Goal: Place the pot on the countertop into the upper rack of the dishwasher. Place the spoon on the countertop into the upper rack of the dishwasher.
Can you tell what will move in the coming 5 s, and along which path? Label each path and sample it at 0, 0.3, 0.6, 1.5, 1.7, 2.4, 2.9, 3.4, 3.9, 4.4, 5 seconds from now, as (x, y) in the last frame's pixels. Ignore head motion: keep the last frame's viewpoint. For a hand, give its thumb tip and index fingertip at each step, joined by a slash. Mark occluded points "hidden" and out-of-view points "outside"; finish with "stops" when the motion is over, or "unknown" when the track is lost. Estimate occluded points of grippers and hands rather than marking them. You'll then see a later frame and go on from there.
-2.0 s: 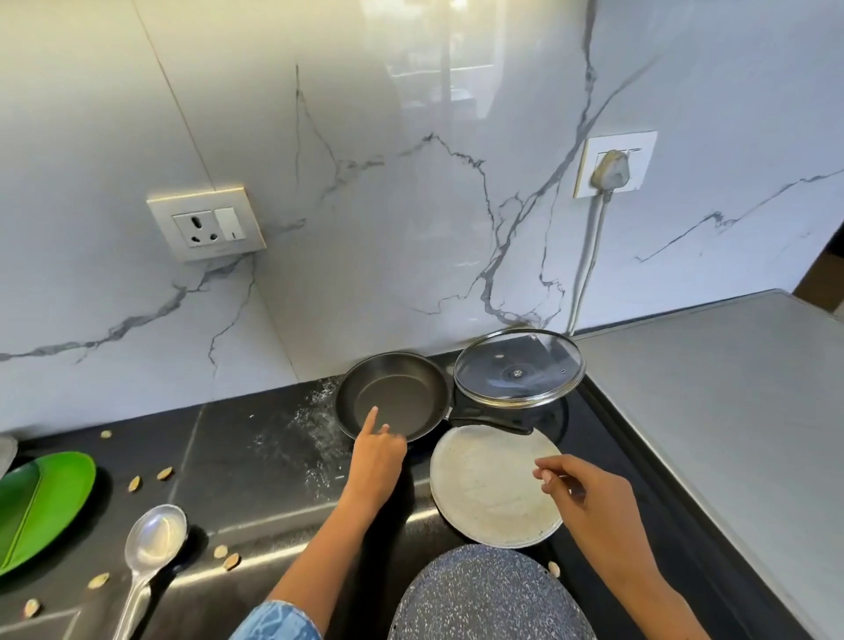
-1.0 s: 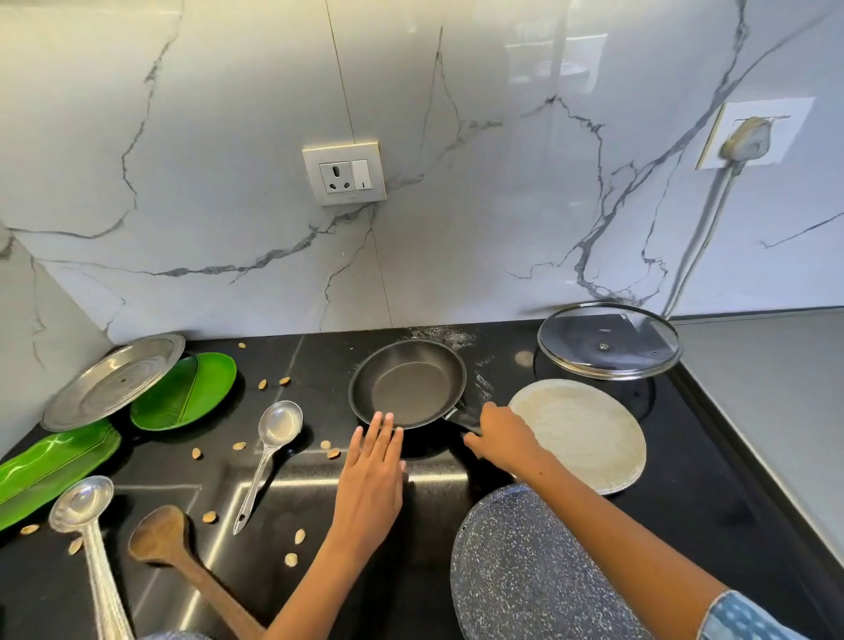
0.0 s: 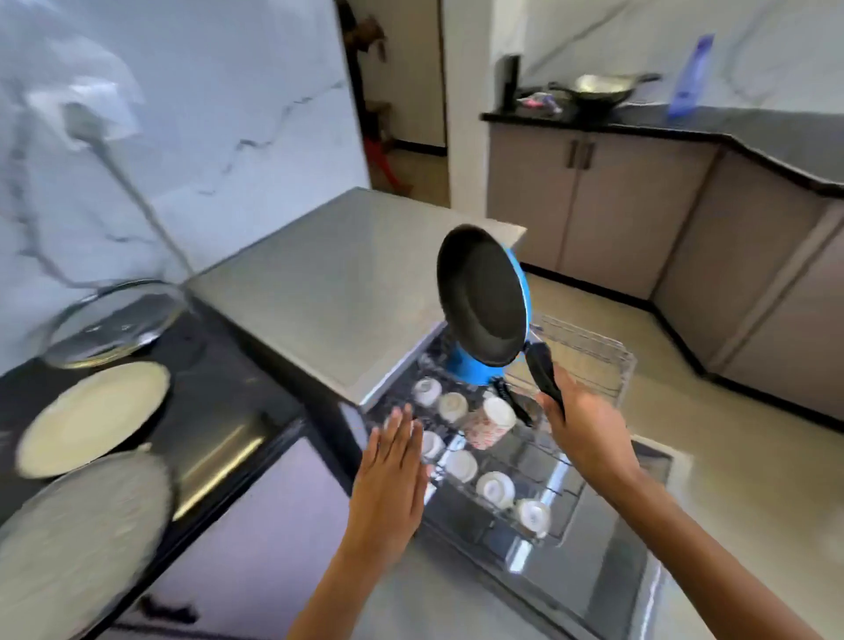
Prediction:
blue frying pan with black handle: (485, 296) (557, 356) (550, 371) (550, 392) stops
short steel ladle: outside outside outside outside outside outside outside outside outside outside (363, 414)
left hand: (425, 459)/(418, 426) (492, 474)/(482, 458) (493, 488)/(487, 459) (494, 488)/(489, 461) (495, 487)/(489, 461) (385, 509)/(364, 477) outside outside outside outside (319, 460)/(331, 433)
right hand: (541, 395)/(546, 364) (603, 435)/(603, 394) (584, 440)/(588, 400) (560, 463)/(556, 460) (560, 461)/(557, 456) (442, 490)/(436, 470) (54, 467)/(38, 456) outside outside outside (380, 375)/(385, 370)

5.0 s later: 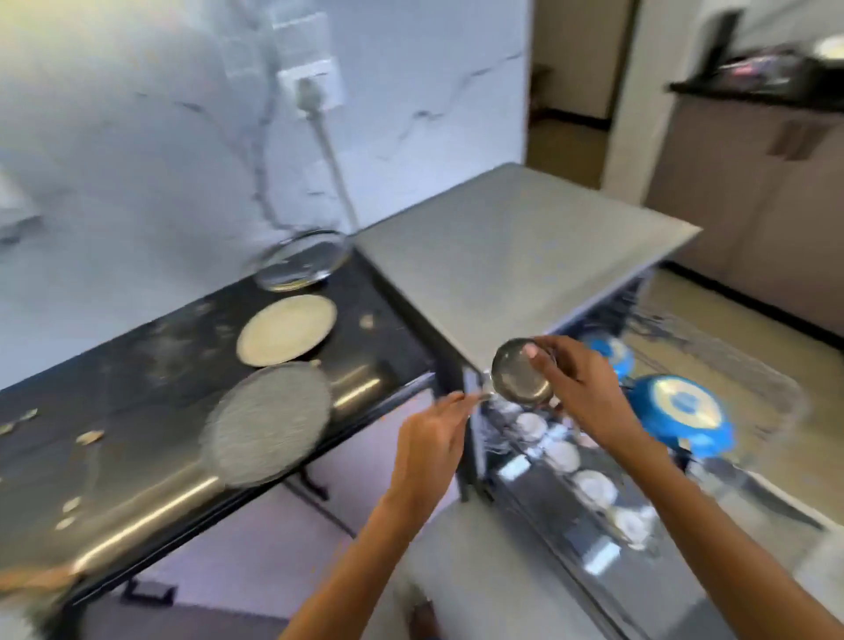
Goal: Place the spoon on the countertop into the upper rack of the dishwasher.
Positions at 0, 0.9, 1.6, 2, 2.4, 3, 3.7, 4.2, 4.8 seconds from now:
short steel ladle: (502, 383) (688, 359) (644, 329) (634, 338) (641, 339) stops
left hand: (460, 411)/(474, 391) (618, 378)/(607, 374) (618, 367)/(612, 371) (616, 373)/(613, 372) (617, 367)/(617, 364) (591, 401)/(595, 391) (8, 587)/(28, 563) outside outside
right hand: (528, 354)/(530, 350) (711, 363)/(717, 352) (654, 318)/(653, 309) (644, 339)/(643, 330) (657, 351)/(648, 345) (648, 390)/(642, 391) (105, 470)/(95, 471) outside outside

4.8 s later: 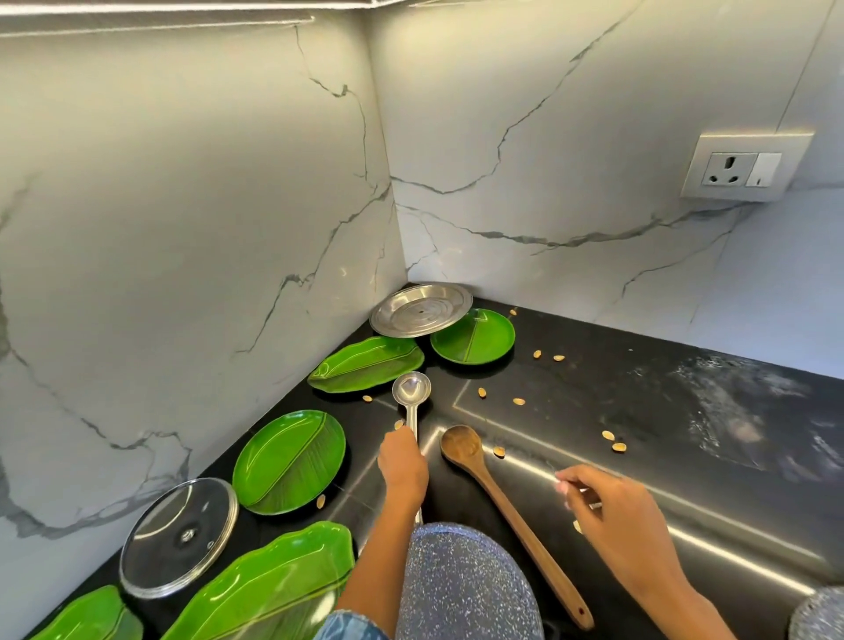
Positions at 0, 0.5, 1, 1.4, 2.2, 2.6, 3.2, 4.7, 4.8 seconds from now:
long steel ladle: (411, 425) (465, 419) (742, 588) hidden hidden hidden hidden hidden hidden
left hand: (404, 450)/(405, 444) (448, 437)/(453, 437) (700, 614)/(738, 606) unknown
right hand: (559, 491)/(552, 486) (607, 506)/(602, 503) outside unknown

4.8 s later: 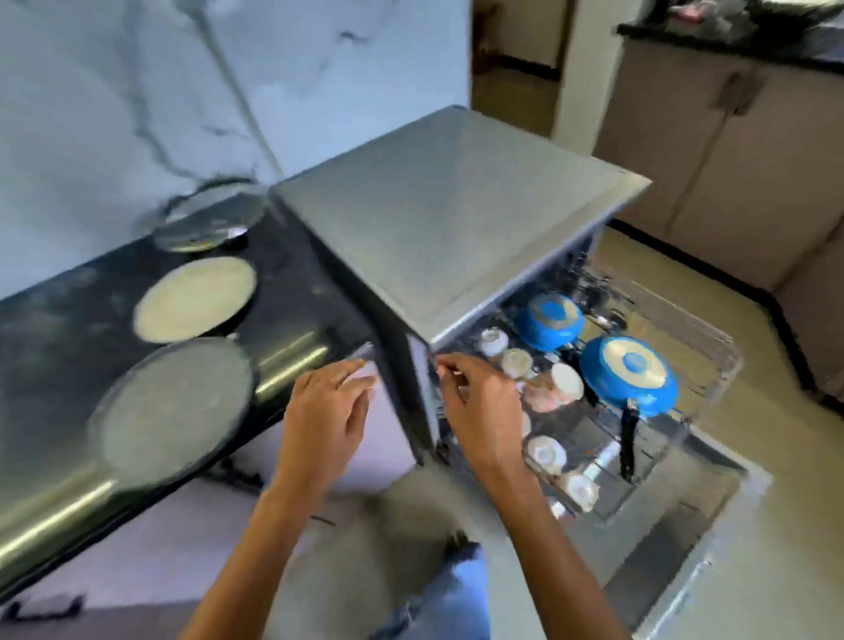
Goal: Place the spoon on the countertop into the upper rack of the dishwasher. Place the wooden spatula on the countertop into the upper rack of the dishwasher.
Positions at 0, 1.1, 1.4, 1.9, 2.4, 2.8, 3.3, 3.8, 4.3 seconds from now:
wooden spoon: hidden outside outside outside (458, 312) (723, 359) (693, 315) (675, 307) (656, 314)
left hand: (362, 390)/(371, 382) outside outside outside (384, 358)/(420, 344) (555, 384)/(579, 388) (617, 366)/(624, 354) stops
right hand: (443, 370)/(434, 362) outside outside outside (522, 267)/(526, 287) (779, 375)/(783, 376) (713, 333)/(718, 328) (692, 306)/(694, 308) (669, 307)/(669, 305)

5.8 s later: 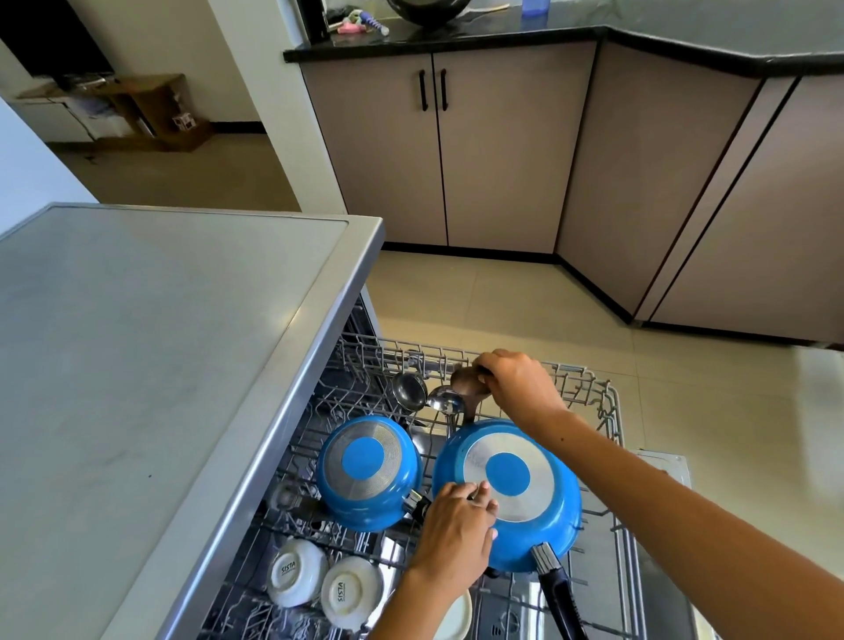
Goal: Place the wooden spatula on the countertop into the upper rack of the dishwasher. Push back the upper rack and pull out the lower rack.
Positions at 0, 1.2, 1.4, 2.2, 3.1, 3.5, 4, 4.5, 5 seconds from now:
wooden spoon: (470, 396) (284, 416) stops
upper dishwasher rack: (429, 534) (429, 534) (429, 534) (448, 560) (343, 537) (268, 536) (261, 537) (258, 538) (243, 553)
left hand: (493, 515)/(493, 485) (514, 562)/(503, 533) outside/(561, 636) outside outside outside outside/(231, 639) outside/(229, 639) outside
right hand: (485, 372)/(477, 366) (615, 510)/(586, 500) (684, 566)/(648, 557) outside (503, 587)/(477, 604) (383, 561)/(343, 578) (302, 529)/(252, 545) (297, 532)/(262, 542) (423, 575)/(381, 553)

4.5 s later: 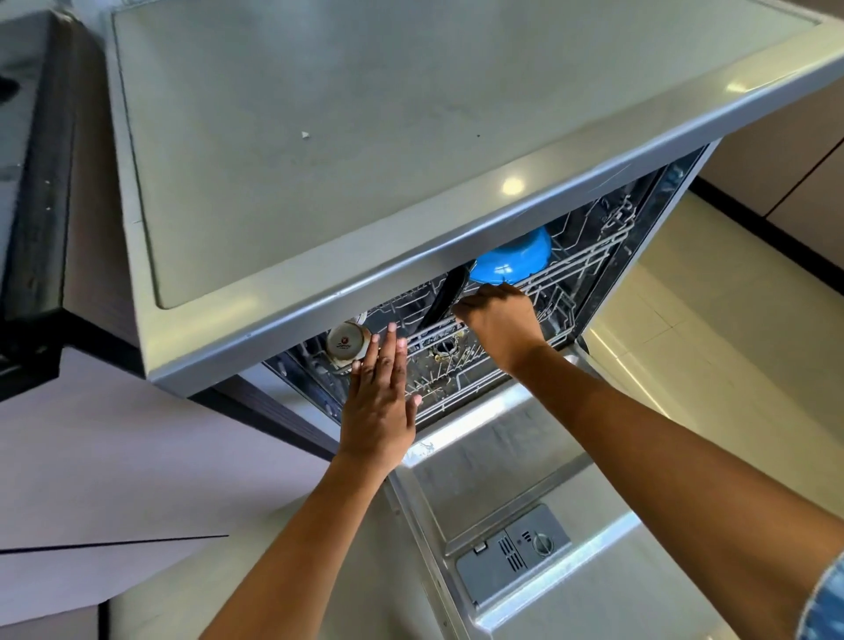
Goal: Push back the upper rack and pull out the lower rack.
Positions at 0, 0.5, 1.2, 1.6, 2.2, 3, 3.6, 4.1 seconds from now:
lower dishwasher rack: (455, 363) (455, 363) (469, 356) (482, 395) (547, 490) (613, 585) (608, 591) (608, 591)
left hand: (411, 401)/(396, 337) (445, 458)/(430, 427) (446, 435)/(425, 403) (472, 491)/(451, 453) (530, 593)/(504, 541) outside/(552, 626) outside/(551, 632) outside
right hand: (479, 316)/(451, 301) (526, 443)/(507, 397) (470, 384)/(459, 368) (508, 427)/(497, 418) (572, 511)/(554, 497) (635, 601)/(603, 573) (628, 612)/(601, 572) outside

